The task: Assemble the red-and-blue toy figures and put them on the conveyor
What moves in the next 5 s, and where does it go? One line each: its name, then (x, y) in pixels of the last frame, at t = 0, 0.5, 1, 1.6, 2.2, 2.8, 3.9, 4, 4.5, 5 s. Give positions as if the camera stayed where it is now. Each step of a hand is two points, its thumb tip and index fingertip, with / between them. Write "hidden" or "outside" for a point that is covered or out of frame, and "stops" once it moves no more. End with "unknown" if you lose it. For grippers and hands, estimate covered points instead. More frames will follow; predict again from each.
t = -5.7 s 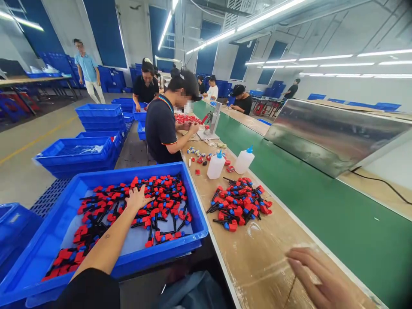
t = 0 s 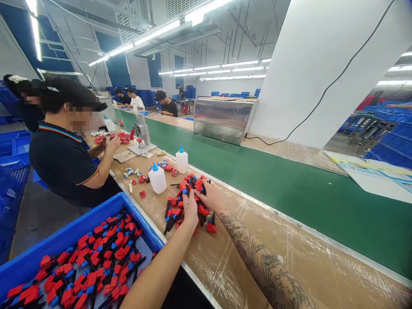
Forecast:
pile of red, blue and black toy arm parts: (183, 209) (201, 204) (203, 207) (198, 203) (201, 211) (210, 221) (210, 216) (211, 216) (210, 216) (206, 215)
handful of red, blue and black toy arm parts: (195, 191) (207, 200) hidden hidden hidden hidden hidden hidden hidden hidden
left hand: (192, 189)/(191, 186) (211, 208)/(206, 195) (216, 235)/(209, 208) (213, 228)/(205, 211) (189, 210)/(181, 192) (202, 213)/(191, 195) (208, 259)/(203, 217) (210, 257)/(205, 216) (210, 260)/(203, 218) (101, 250)/(89, 242)
right hand: (195, 189)/(196, 186) (204, 200)/(204, 190) (216, 188)/(215, 179) (219, 188)/(216, 188) unknown

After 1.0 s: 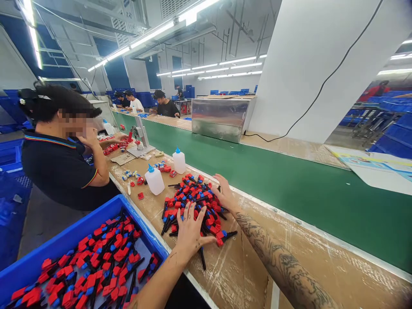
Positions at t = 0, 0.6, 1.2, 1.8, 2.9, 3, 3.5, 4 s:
pile of red, blue and black toy arm parts: (194, 207) (192, 203) (196, 211) (206, 220) (207, 215) (207, 215) (207, 215) (201, 215)
left hand: (213, 234)/(205, 207) (210, 227)/(201, 210) (186, 210)/(179, 192) (199, 212)/(189, 195) (205, 258)/(200, 216) (207, 256)/(201, 216) (207, 259)/(200, 217) (101, 251)/(89, 244)
right hand: (212, 187)/(212, 178) (216, 187)/(213, 187) unknown

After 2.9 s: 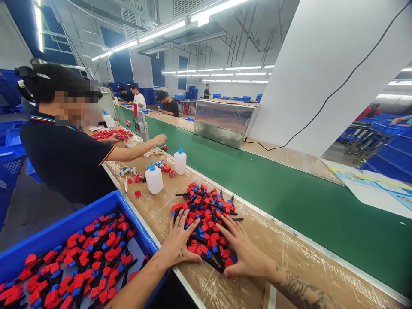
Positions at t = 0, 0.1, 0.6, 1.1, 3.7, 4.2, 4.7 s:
left hand: (202, 264)/(199, 220) (203, 262)/(200, 220) (204, 265)/(199, 221) (91, 250)/(79, 241) (86, 284)/(102, 291) (96, 272)/(118, 273) (102, 271)/(119, 271)
right hand: (224, 271)/(216, 222) (221, 274)/(215, 226) (218, 249)/(216, 223) (182, 249)/(176, 233) (103, 278)/(116, 260) (95, 284)/(105, 265) (84, 307)/(98, 269)

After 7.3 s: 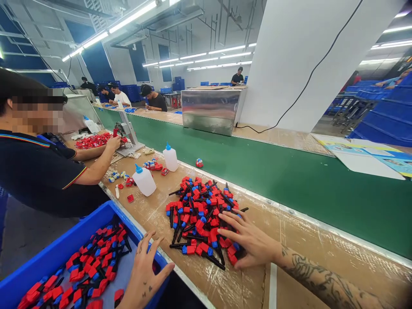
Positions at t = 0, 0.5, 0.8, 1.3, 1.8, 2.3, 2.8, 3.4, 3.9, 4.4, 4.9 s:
red and blue toy arm with black rod: hidden hidden hidden hidden (206, 243) (252, 254) outside outside (322, 262) (330, 251) (343, 248)
red, blue and white toy figure body: (200, 163) (200, 163) (200, 163) (210, 163) (250, 176) hidden outside outside outside outside hidden
left hand: (170, 259)/(165, 238) (207, 255)/(204, 226) (202, 253)/(203, 238) (208, 259)/(206, 247) (211, 254)/(207, 236) (274, 270)/(261, 257) outside outside (333, 280)/(323, 255) (332, 263)/(328, 243) (363, 279)/(352, 244)
right hand: (235, 268)/(217, 231) (225, 261)/(210, 230) (229, 239)/(218, 219) (209, 170)/(208, 164) (244, 192)/(241, 180) (335, 279)/(319, 245) (388, 279)/(372, 255) (388, 278)/(376, 259) (361, 285)/(355, 257) (344, 283)/(340, 255) (356, 277)/(357, 260)

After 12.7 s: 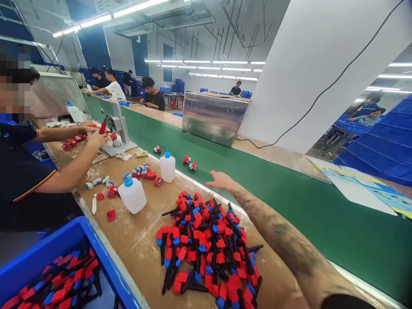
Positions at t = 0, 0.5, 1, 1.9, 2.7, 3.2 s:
red, blue and white toy figure body: (192, 167) (198, 167) (320, 212) outside outside outside
right hand: (208, 185)/(211, 177) (198, 172)/(200, 168) (293, 210)/(283, 193) outside outside outside

